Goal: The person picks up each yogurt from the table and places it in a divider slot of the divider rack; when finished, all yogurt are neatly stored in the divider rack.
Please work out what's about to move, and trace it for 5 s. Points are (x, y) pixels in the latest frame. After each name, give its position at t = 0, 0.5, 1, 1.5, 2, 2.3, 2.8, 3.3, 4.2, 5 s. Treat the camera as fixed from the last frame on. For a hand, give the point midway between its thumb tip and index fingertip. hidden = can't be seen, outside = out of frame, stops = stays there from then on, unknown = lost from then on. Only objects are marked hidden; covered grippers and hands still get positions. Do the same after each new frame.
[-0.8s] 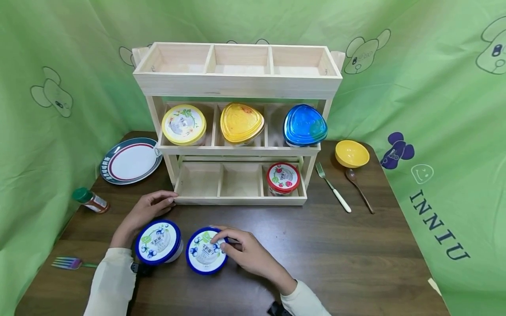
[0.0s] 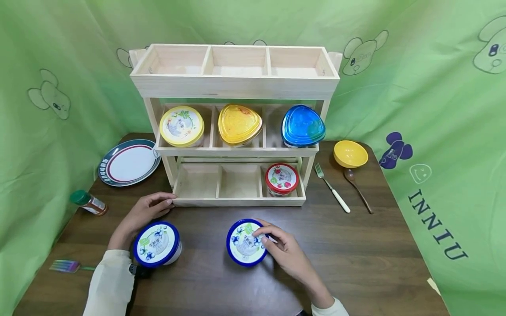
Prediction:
blue-rimmed round yogurt cup: (247, 243) (266, 216) (263, 194) (249, 186) (240, 178) (236, 181) stops
blue-rimmed round yogurt cup: (157, 245) (157, 245) (157, 245) (157, 245) (157, 245) (157, 245) (157, 245) (157, 245) (157, 245) (156, 258)
right hand: (260, 240) (283, 218) (281, 196) (265, 187) (253, 178) (248, 181) (256, 187) (236, 195) (166, 238) (164, 251)

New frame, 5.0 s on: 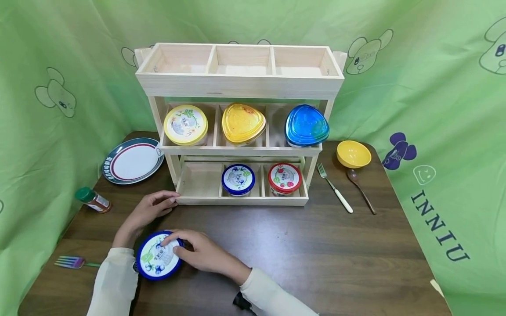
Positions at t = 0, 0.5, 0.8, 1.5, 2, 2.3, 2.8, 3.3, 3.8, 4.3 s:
blue-rimmed round yogurt cup: (160, 255) (181, 265) (200, 258) (235, 226) (243, 200) (238, 189) (221, 184) (210, 179) (200, 179) (196, 180)
right hand: (168, 249) (188, 258) (207, 250) (246, 221) (256, 198) (251, 188) (235, 182) (222, 180) (211, 180) (205, 181)

